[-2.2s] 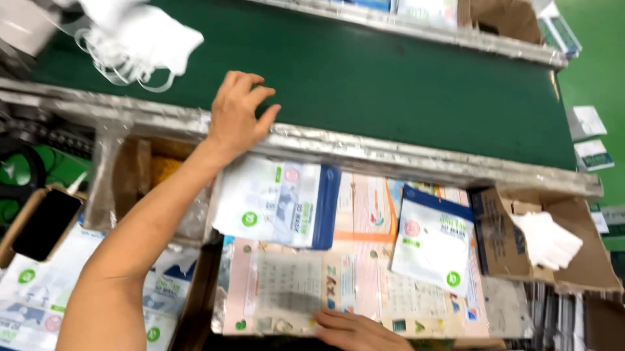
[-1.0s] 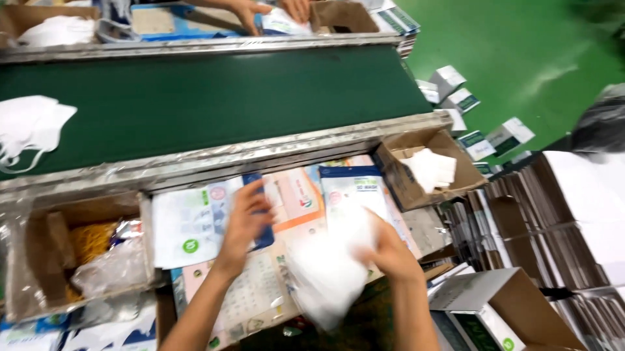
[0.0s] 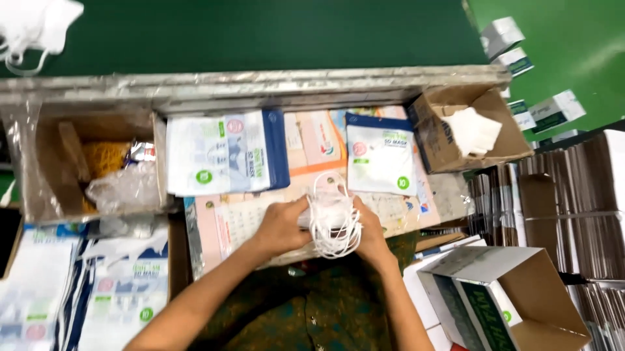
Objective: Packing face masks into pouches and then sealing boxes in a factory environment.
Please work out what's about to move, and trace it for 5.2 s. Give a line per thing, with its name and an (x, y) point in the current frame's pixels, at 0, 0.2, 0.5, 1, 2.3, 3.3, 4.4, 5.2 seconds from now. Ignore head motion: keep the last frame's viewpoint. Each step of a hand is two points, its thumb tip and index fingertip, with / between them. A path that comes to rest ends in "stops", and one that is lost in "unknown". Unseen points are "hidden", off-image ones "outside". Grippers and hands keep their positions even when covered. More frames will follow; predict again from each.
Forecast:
stack of white face masks: (332, 218) (332, 223) (336, 228) (365, 185) hidden hidden hidden hidden
white and blue mask pouch: (227, 153) (227, 153) (227, 153) (226, 151) (356, 216) (361, 208) (355, 155) (355, 155)
bundle of white and blue pouches: (127, 291) (127, 291) (127, 291) (127, 291) (127, 291) (127, 291) (127, 291) (139, 308)
left hand: (320, 231)/(318, 203) (319, 237)/(319, 225) (321, 234)/(326, 226) (276, 139)/(270, 137) (361, 230)/(357, 210) (369, 192)/(367, 188) (216, 312)/(211, 316) (115, 289)/(90, 302)
right hand: (332, 231)/(336, 198) (325, 235)/(328, 198) (319, 232)/(340, 177) (349, 207)/(360, 188) (367, 233)/(364, 223) (382, 199)/(395, 190) (281, 210)/(289, 208) (280, 209)/(280, 208)

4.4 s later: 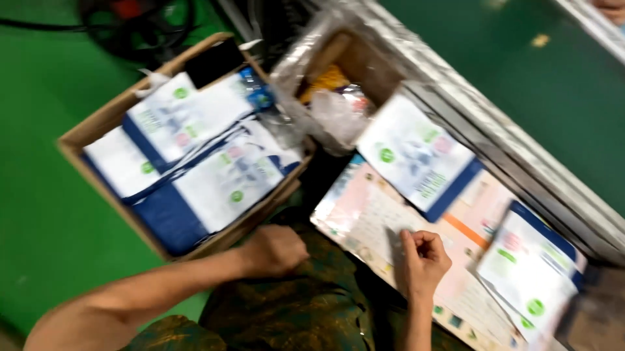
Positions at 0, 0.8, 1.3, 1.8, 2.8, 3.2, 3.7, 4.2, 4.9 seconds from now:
bundle of white and blue pouches: (225, 183) (239, 189) (118, 169) (388, 164) (475, 334) (411, 172) (418, 172) stops
stack of white face masks: hidden hidden hidden outside outside outside outside outside (589, 304)
left hand: (298, 252)/(293, 251) (239, 163)/(219, 156) (192, 144)/(195, 137) (416, 242)/(418, 229) (443, 323)/(478, 272) (423, 194)/(414, 182) (389, 268)/(407, 270) (482, 47)/outside (500, 248)/(522, 222)
right hand: (408, 234)/(414, 239) (407, 232)/(406, 231) (402, 231)/(409, 226) (413, 246)/(452, 205) outside outside (377, 96)/(388, 82) (452, 182)/(452, 174) (534, 282)/(563, 256)

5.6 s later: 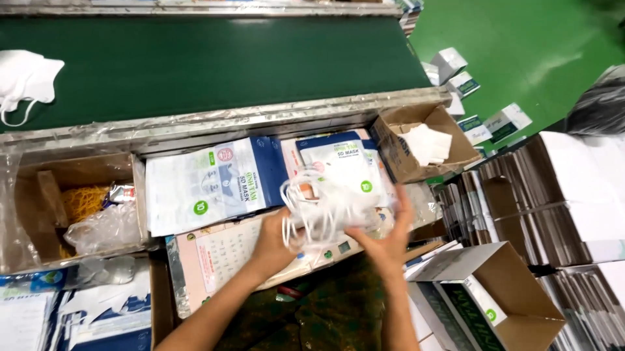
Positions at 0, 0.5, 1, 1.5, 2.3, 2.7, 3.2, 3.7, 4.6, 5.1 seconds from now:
stack of white face masks: (330, 205) (323, 238) (337, 220) (341, 214) (325, 214) hidden hidden hidden hidden hidden
white and blue mask pouch: (217, 184) (217, 184) (217, 184) (219, 183) (286, 194) (327, 229) (328, 243) (339, 182) (349, 168) (345, 166)
left hand: (315, 232)/(311, 210) (320, 255)/(305, 197) (289, 172)/(283, 164) (260, 166)/(254, 169) (316, 214)/(314, 176) (338, 240)/(336, 209) (341, 234)/(337, 227) (313, 155)/(304, 134) (334, 232)/(335, 206) (317, 221)/(322, 205)
right hand: (351, 226)/(391, 191) (322, 250)/(322, 230) (322, 232)/(331, 210) (323, 231)/(335, 205) (324, 219)/(321, 210) (335, 234)/(336, 226) (349, 234)/(352, 226) (343, 194)/(387, 156) (337, 194)/(359, 162) (336, 196)/(347, 165)

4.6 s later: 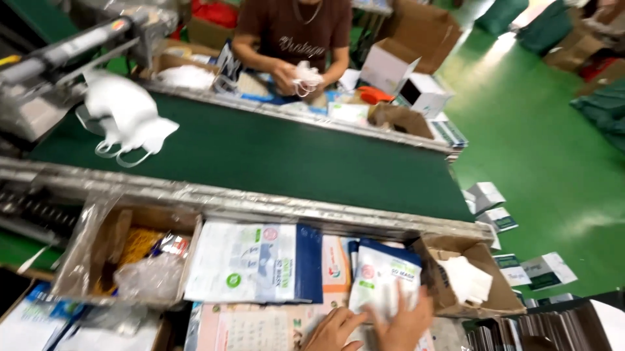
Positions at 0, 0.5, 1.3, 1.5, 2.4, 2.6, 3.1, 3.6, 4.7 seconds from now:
stack of white face masks: (137, 132) (137, 132) (137, 132) (137, 132) (137, 132) (137, 132) (137, 132) (137, 132) (302, 235)
left hand: (356, 346)/(363, 317) (337, 325)/(346, 308) (343, 331)/(345, 327) (345, 334)/(344, 330) (343, 325)/(340, 329) (342, 325)/(338, 328) (336, 317)/(342, 310) (338, 284)/(345, 272) (293, 227)/(298, 214)
right hand: (367, 303)/(397, 275) (366, 304)/(384, 275) (391, 298)/(399, 302) (393, 298)/(399, 300) (393, 300)/(398, 303) (393, 299)/(398, 303) (393, 299)/(398, 302) (394, 303)/(399, 304) (374, 291)/(403, 251)

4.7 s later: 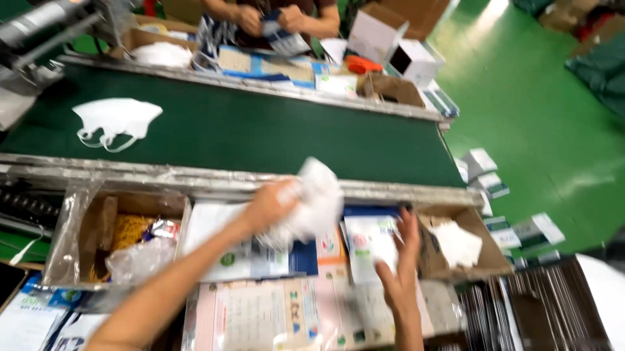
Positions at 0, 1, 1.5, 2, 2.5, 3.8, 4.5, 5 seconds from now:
stack of white face masks: (308, 205) (331, 338) (330, 329) outside (372, 305) hidden hidden hidden
white and blue mask pouch: (244, 247) (244, 247) (244, 247) (244, 247) (248, 244) (331, 303) (362, 321) (360, 333)
left hand: (296, 201)/(300, 189) (325, 341)/(329, 302) (331, 347)/(317, 288) outside/(355, 319) (303, 235)/(291, 226) (363, 328)/(367, 299) (368, 331)/(369, 316) (375, 329)/(379, 319)
right hand: (377, 257)/(404, 219) (349, 336)/(394, 297) (322, 332)/(336, 301) (322, 333)/(346, 287) (350, 314)/(362, 295) (358, 328)/(358, 322) (381, 340)/(387, 320) (384, 334)/(391, 327)

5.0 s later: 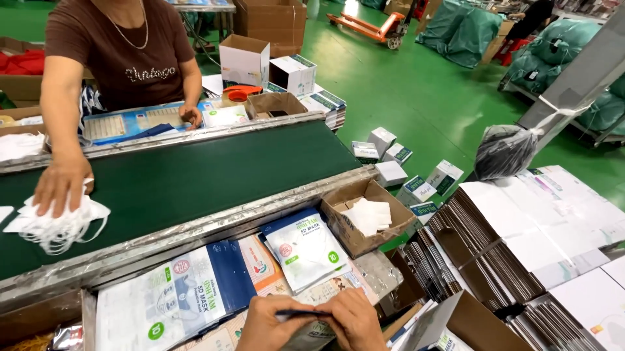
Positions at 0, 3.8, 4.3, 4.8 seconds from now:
white and blue mask pouch: (307, 328) (311, 249) stops

